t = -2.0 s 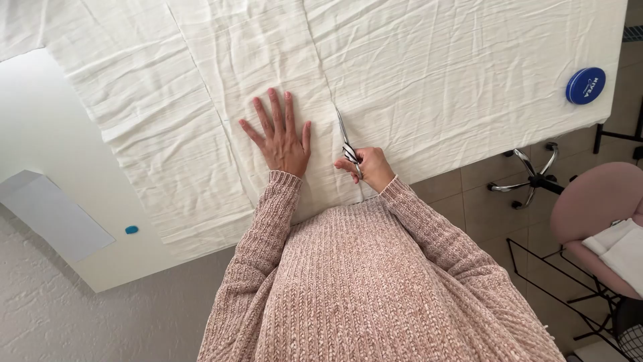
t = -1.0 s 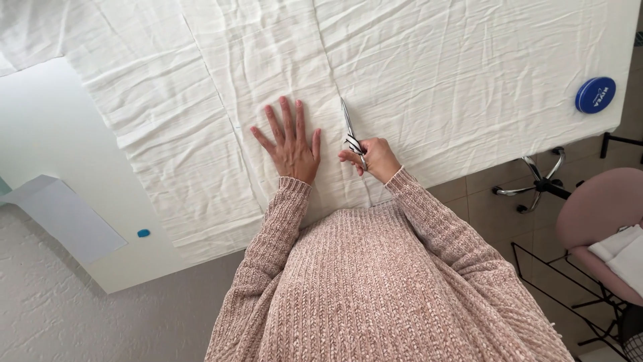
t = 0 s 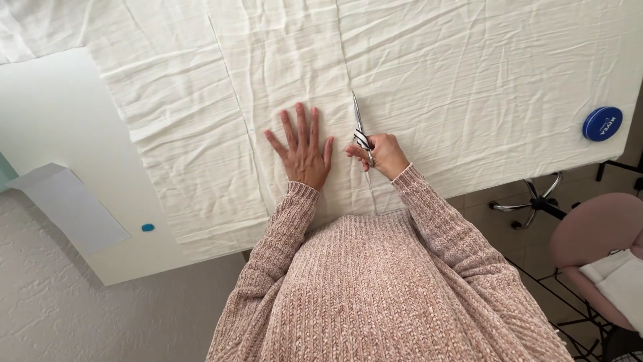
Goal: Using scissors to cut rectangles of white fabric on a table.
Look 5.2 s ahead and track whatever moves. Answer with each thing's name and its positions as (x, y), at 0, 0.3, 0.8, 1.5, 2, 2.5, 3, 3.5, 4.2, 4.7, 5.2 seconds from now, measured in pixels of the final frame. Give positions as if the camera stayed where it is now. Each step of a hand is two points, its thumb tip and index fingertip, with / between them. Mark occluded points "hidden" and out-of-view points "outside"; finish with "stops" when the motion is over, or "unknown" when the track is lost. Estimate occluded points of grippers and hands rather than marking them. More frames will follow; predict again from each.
metal scissors with striped ribbon: (361, 131) (360, 128) (356, 113) (355, 100) (355, 90) (352, 77) (354, 74) (340, 64) outside outside outside
left hand: (331, 135)/(315, 109) (331, 135)/(314, 107) (329, 135)/(313, 107) (330, 135)/(314, 107) (330, 134)/(314, 106) (330, 135)/(314, 107) (332, 138)/(314, 111) (299, 7)/outside (302, 2)/outside stops
right hand: (344, 150)/(357, 160) (345, 147)/(355, 156) (339, 136)/(351, 144) (337, 122)/(347, 132) (337, 111)/(344, 123) (332, 99)/(341, 110) (334, 92)/(347, 110) (342, 101)/(348, 75) (317, 66)/(333, 77) (317, 66)/(327, 74) (316, 54)/(328, 67)

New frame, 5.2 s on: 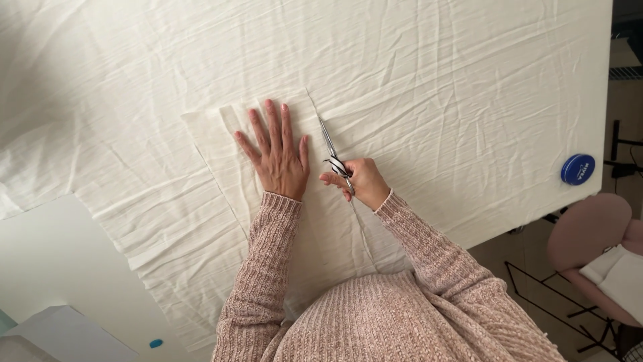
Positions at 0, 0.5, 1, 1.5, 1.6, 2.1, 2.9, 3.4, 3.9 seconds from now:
metal scissors with striped ribbon: (335, 157) (327, 158) (318, 168) (325, 166) (322, 163) (312, 160) (406, 112) (425, 139) (455, 262)
white fabric rectangle: (299, 199) (299, 199) (299, 199) (299, 199) (299, 199) (299, 199) (299, 199) (298, 214) (347, 305)
left hand: (306, 134)/(284, 104) (305, 134)/(283, 104) (305, 136)/(282, 107) (310, 142)/(288, 112) (308, 141)/(286, 111) (307, 139)/(284, 110) (228, 127)/(213, 112) (251, 147)/(234, 145) outside
right hand: (321, 176)/(332, 183) (316, 174)/(333, 183) (322, 170)/(337, 174) (316, 169)/(335, 177) (315, 167)/(332, 174) (314, 161)/(329, 170) (396, 106)/(401, 71) (397, 108)/(397, 79) (356, 306)/(345, 278)

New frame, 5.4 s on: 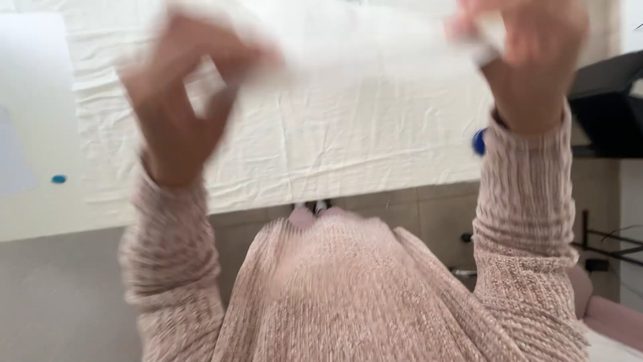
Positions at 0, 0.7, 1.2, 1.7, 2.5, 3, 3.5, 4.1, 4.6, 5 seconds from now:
white fabric rectangle: (367, 35) (349, 148) (334, 118) (349, 116) (338, 64) (334, 96) (335, 92) (334, 99) (330, 108) (332, 110)
left hand: (259, 89)/(271, 97) (326, 219)/(335, 219) (314, 215)/(320, 207) (315, 35)/(315, 14) outside (287, 5)/outside (287, 4)/outside (282, 1)/outside (284, 11)/outside (284, 13)/outside
right hand: (466, 71)/(473, 27) (398, 208)/(396, 205) (382, 192)/(378, 189) (377, 36)/(380, 21) outside outside outside outside outside outside

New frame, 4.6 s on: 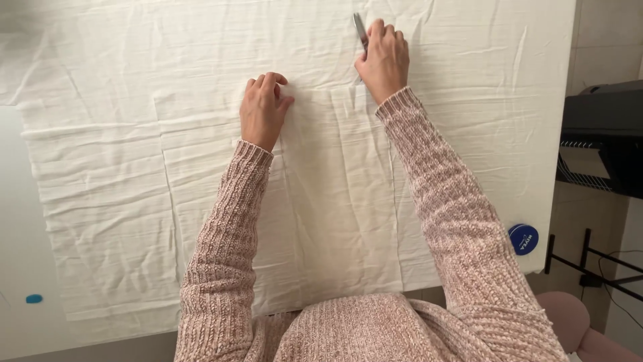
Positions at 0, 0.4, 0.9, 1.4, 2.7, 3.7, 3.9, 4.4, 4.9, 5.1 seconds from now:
metal scissors with striped ribbon: (364, 40) (393, 49) (421, 24) stops
white fabric rectangle: (342, 196) (345, 196) (335, 187) (336, 189) (338, 174) (333, 187) (333, 187) (329, 203) (337, 214) (340, 213)
left hand: (289, 99)/(283, 84) (289, 101)/(284, 90) (291, 96)/(289, 92) (297, 104)/(295, 98) (257, 95)/(263, 92) (240, 183)/(238, 175) (274, 272)/(280, 275) (318, 294)/(308, 285) (325, 324)/(323, 326) (323, 315)/(322, 317)
right hand: (368, 51)/(371, 35) (400, 24)/outside (323, 89)/(318, 51) (363, 122)/(365, 119) (366, 98)/(370, 89) (404, 153)/(414, 135) (419, 235)/(419, 239) (382, 273)/(380, 271) (391, 283)/(387, 286) (383, 282)/(382, 285)

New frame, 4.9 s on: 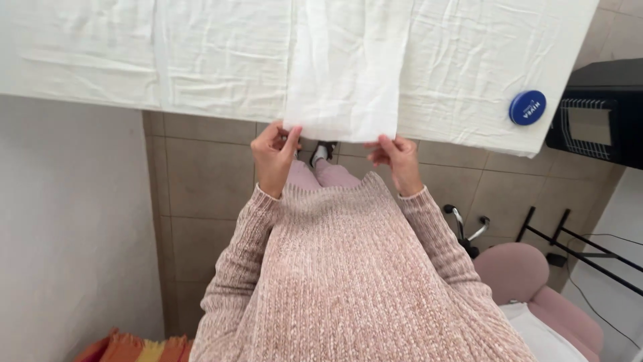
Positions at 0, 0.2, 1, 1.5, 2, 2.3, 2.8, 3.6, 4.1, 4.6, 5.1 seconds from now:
metal scissors with striped ribbon: outside outside outside outside outside outside outside outside outside outside (212, 119)
white fabric rectangle: (347, 55) (349, 63) (344, 70) (337, 27) outside outside outside outside stops
partly cut white fabric panel: (85, 45) (85, 45) (85, 45) (85, 45) (85, 45) (85, 45) (85, 45) (85, 45) (85, 45) (85, 45) outside
left hand: (301, 129)/(297, 134) (300, 133)/(298, 138) (292, 127)/(290, 130) (292, 87)/(289, 82) outside (348, 3)/(334, 12) outside (147, 1)/outside (149, 11)/(106, 1) (132, 107)/(94, 94) (83, 112)/(81, 83)
right hand: (381, 137)/(375, 143) (372, 140)/(369, 145) (370, 140)/(365, 142) (379, 85)/(374, 89) unknown

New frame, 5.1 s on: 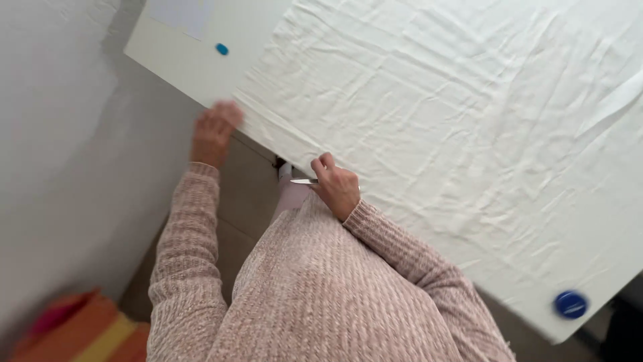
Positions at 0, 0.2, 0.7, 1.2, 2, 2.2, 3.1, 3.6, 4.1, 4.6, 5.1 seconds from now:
metal scissors with striped ribbon: (313, 182) (289, 160) outside outside outside outside outside outside outside outside outside
partly cut white fabric panel: (327, 65) (331, 34) outside outside outside outside outside outside (368, 3) outside outside
left hand: (225, 127)/(240, 110) (240, 122)/(243, 120) outside outside outside outside outside outside outside outside outside
right hand: (314, 179)/(318, 167) (309, 166)/(311, 163) (371, 6)/outside outside outside outside (380, 38)/(382, 39) (370, 50)/(372, 54) (376, 55)/(381, 58) outside outside

